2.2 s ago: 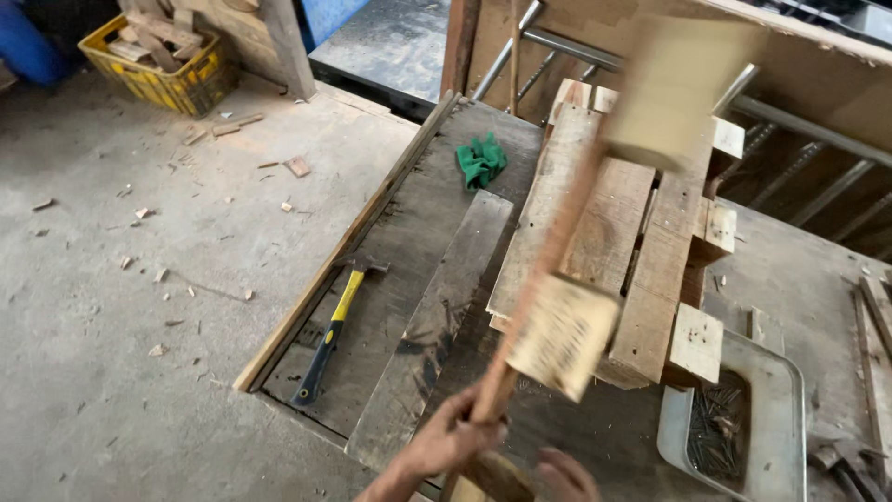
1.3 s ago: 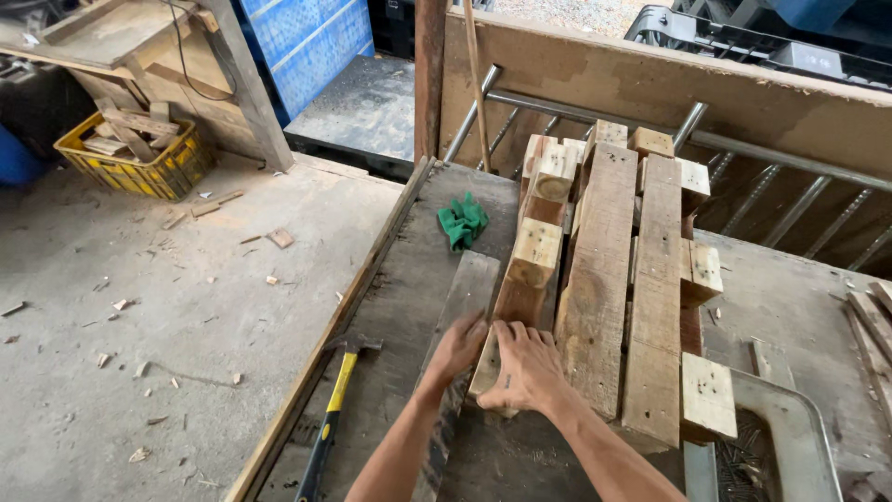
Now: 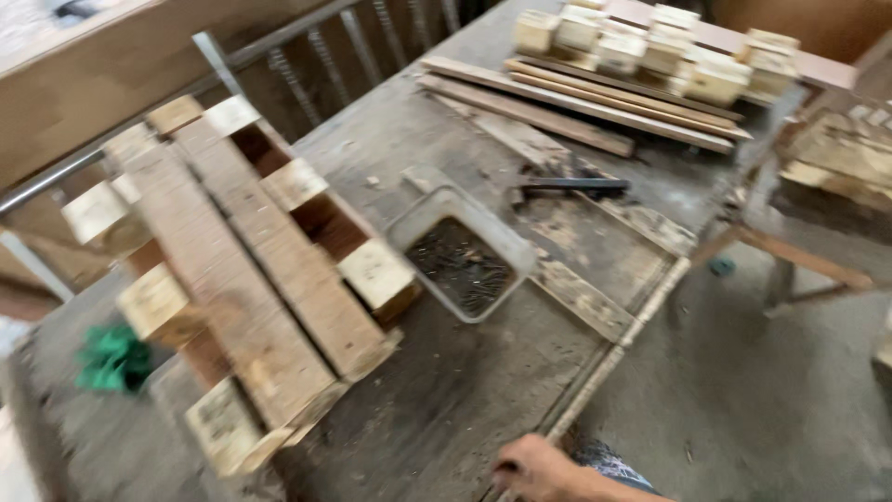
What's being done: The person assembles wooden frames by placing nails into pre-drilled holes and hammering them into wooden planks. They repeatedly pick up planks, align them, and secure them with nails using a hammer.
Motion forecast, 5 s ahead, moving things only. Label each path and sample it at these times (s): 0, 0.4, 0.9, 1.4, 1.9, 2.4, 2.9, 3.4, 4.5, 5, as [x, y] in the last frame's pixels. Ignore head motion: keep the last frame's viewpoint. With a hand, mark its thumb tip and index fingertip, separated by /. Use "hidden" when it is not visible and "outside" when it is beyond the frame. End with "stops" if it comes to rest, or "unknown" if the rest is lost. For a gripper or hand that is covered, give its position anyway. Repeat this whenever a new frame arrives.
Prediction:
wooden block with nail holes: hidden [837, 163] [837, 163] [837, 163] [837, 163] [837, 163] [837, 165] [843, 196] [629, 362] [544, 367]
split pale wooden block: hidden [878, 176] [878, 176] [878, 176] [878, 176] [878, 176] [880, 177] outside [652, 299] [588, 320]
stained wooden block: hidden outside outside outside outside outside outside outside [653, 260] [614, 279]
left hand: [269, 467]/[262, 452] [500, 388]/[487, 372] [738, 431]/[731, 411] [833, 384]/[832, 374] [843, 247]/[835, 240] [871, 124]/[854, 137] [886, 125]/[848, 126] [873, 170]/[839, 162] [661, 356]/[618, 377] [559, 361]/[514, 394]
right hand: [500, 479]/[496, 474] [566, 495]/[565, 493] [798, 496]/[797, 480] [863, 477]/[862, 482] outside outside outside outside [685, 263]/[655, 244] [642, 294]/[599, 247]

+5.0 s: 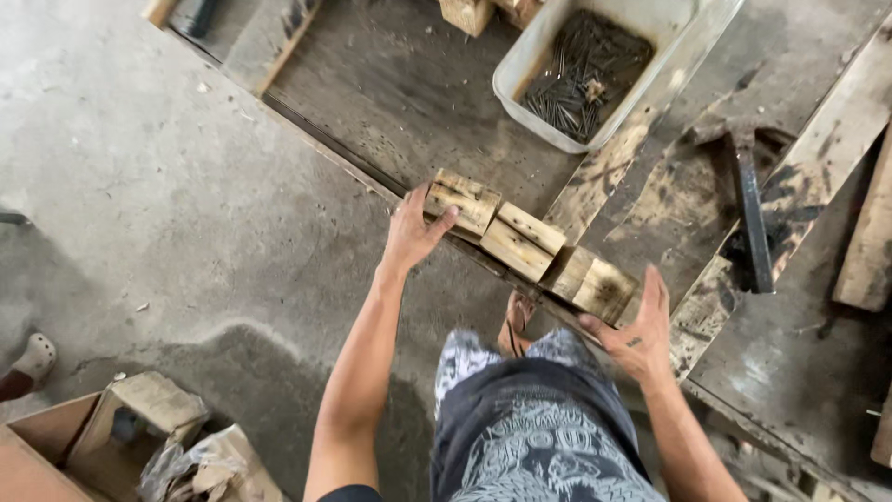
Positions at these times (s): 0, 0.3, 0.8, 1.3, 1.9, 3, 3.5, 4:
wooden block with nail holes: [463, 202] [465, 213] [418, 180] [377, 153] [377, 153] [390, 166] [388, 162] [401, 167]
split pale wooden block: [523, 241] [519, 243] [519, 243] [519, 243] [474, 225] [485, 214] stops
stained wooden block: [595, 284] [591, 302] [629, 322] [619, 318] [615, 311] [610, 303] [589, 294] [603, 304]
left hand: [465, 209]/[427, 171] [450, 246]/[454, 161] [388, 191]/[412, 141] [449, 252]/[462, 167] [445, 254]/[492, 202] [372, 199]/[409, 137] [355, 148]/[380, 79] [382, 169]/[426, 137]
right hand: [577, 317]/[644, 262] [597, 347]/[615, 272] [638, 360]/[673, 296] [635, 379]/[667, 319] [609, 366]/[662, 310] [628, 376]/[678, 316] unknown

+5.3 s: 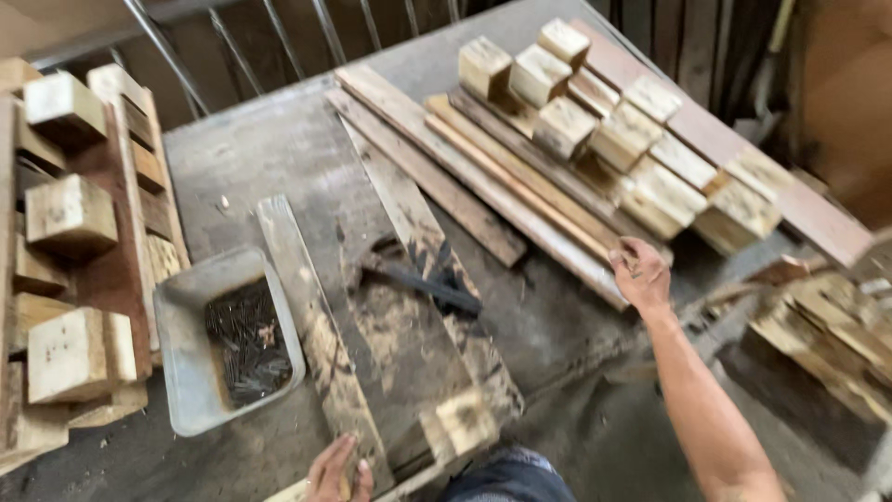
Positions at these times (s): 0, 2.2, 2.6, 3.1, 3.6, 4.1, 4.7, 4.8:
dark brown wooden plank: [555, 173] [386, 371] [342, 374] [168, 378] outside outside [357, 468] [360, 465]
left hand: [359, 458]/[348, 438] [374, 387]/[365, 356] [269, 441]/[259, 424] [128, 451]/[153, 425] [335, 473]/[339, 450] [380, 458]/[382, 440] outside outside

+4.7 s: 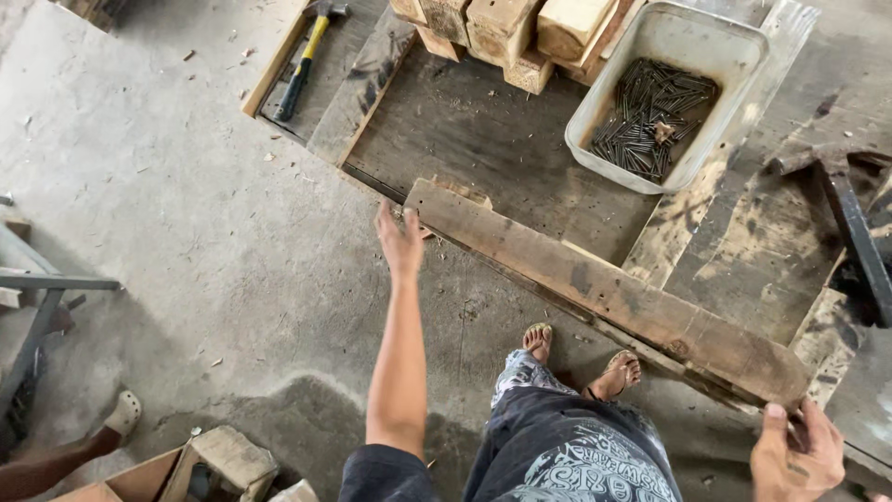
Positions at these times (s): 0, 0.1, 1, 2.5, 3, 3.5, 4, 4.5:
dark brown wooden plank: [606, 290] [608, 291] [635, 286] outside outside outside outside outside
left hand: [411, 202]/[390, 191] [410, 197]/[407, 187] [403, 211]/[400, 190] [500, 44]/[484, 46] [501, 36]/[485, 32] [487, 64]/[485, 43] [472, 63]/[475, 49] [480, 48]/[469, 34]
right hand: [774, 409]/[799, 406] [780, 411]/[807, 411] outside outside outside outside outside outside

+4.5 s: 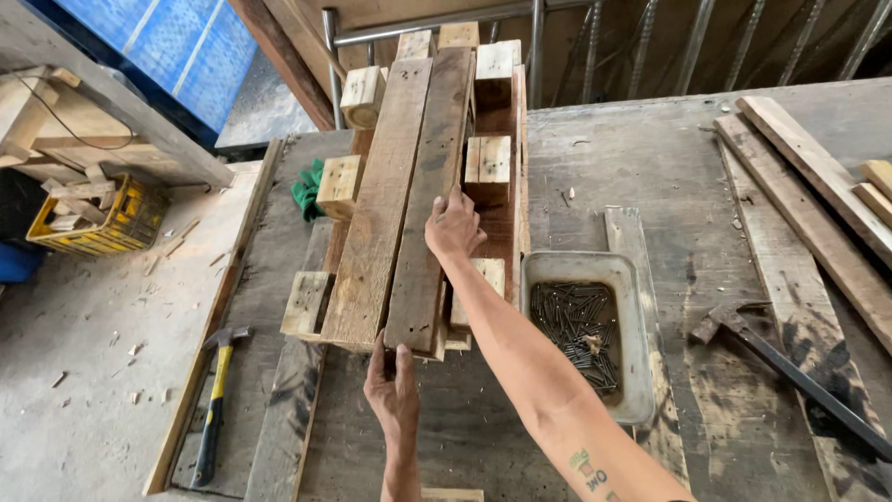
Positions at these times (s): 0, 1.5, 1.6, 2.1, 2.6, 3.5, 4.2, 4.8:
dark brown wooden plank: [432, 188] outside outside outside outside outside outside outside
left hand: [402, 346]/[383, 330] outside/[365, 486] outside/[361, 479] outside/[371, 483] outside outside outside outside
right hand: [439, 195]/[456, 181] outside outside outside outside outside outside outside

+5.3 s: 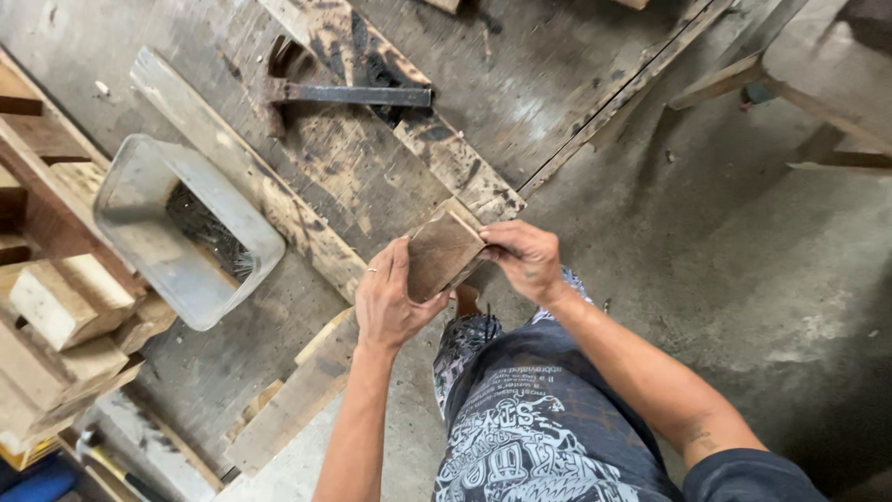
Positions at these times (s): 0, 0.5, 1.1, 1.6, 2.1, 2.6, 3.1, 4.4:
dark brown wooden plank: [348, 346] [344, 352] [327, 352] stops
rusty claw hammer with black handle: [341, 95] [341, 95] [341, 95] [336, 107] [322, 114] [684, 52] [700, 222] [539, 246]
small bunch of nails: hidden hidden hidden hidden [210, 224] [171, 255] [379, 273] [438, 236]
left hand: [443, 289]/[403, 235] [443, 286]/[403, 232] [379, 255]/[317, 210] [216, 212]/[226, 211] [205, 224]/[209, 211] [173, 238]/[150, 230] [391, 264]/[367, 251] [444, 234]/[438, 218]
right hand: [482, 252]/[483, 238] [498, 230]/[493, 222] [359, 91]/[345, 54] [321, 124]/[333, 105] [294, 111]/[302, 113] [669, 129]/[678, 116] [684, 241]/[681, 213] [527, 254]/[517, 220]

